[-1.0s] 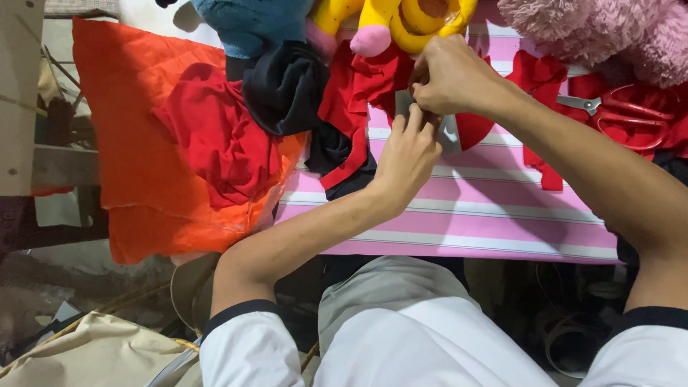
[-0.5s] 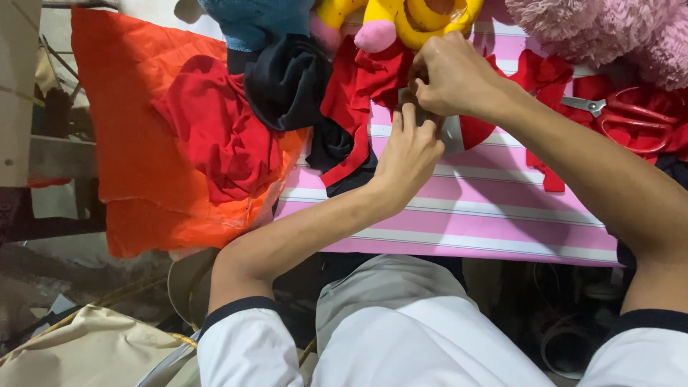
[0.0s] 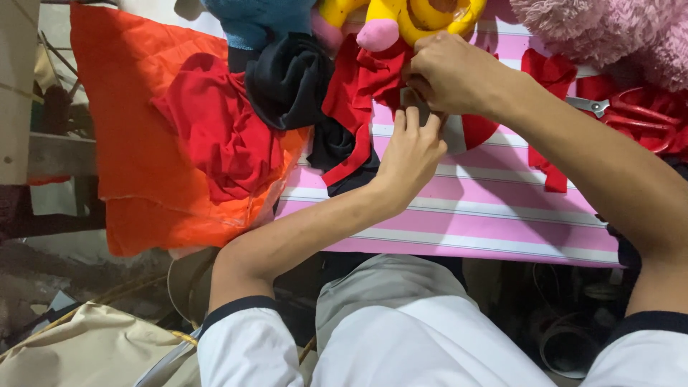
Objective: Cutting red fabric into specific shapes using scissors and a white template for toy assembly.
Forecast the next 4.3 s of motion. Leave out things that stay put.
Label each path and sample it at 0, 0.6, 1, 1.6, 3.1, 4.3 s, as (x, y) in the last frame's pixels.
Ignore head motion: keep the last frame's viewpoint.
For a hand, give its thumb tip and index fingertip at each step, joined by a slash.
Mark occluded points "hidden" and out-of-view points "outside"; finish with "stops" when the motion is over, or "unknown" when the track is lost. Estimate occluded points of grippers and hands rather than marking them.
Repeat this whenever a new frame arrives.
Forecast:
white paper template: (445, 127) (445, 127) (445, 127) (445, 127) (431, 119) (438, 116)
small yellow-green chalk: hidden hidden hidden hidden (437, 74) (457, 60)
left hand: (424, 142)/(426, 147) (419, 142)/(421, 155) (423, 143)/(424, 145) (421, 141)/(422, 140) (425, 137)/(429, 124) (431, 148)/(440, 117)
right hand: (414, 82)/(421, 90) (428, 86)/(418, 92) (419, 93)/(411, 99) (408, 97)/(410, 100) (435, 75)/(437, 70) (456, 58)/(456, 52)

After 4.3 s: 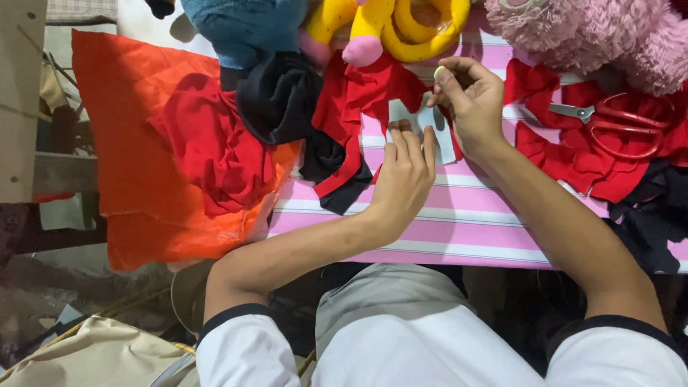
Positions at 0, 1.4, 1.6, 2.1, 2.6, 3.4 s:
white paper template: (423, 127) (417, 145) (417, 145) (404, 142) stops
small yellow-green chalk: (440, 72) (406, 100) (406, 102) (385, 92) (386, 97) (397, 101)
left hand: (419, 157)/(427, 127) (406, 116)/(398, 117) (402, 103)/(402, 98) (381, 91)/(382, 91) (384, 95)/(385, 91) (396, 92)/(397, 88)
right hand: (438, 71)/(438, 64) (411, 99)/(409, 92) (409, 100)/(408, 94) (403, 125)/(396, 113) (406, 126)/(406, 124) (417, 126)/(406, 122)

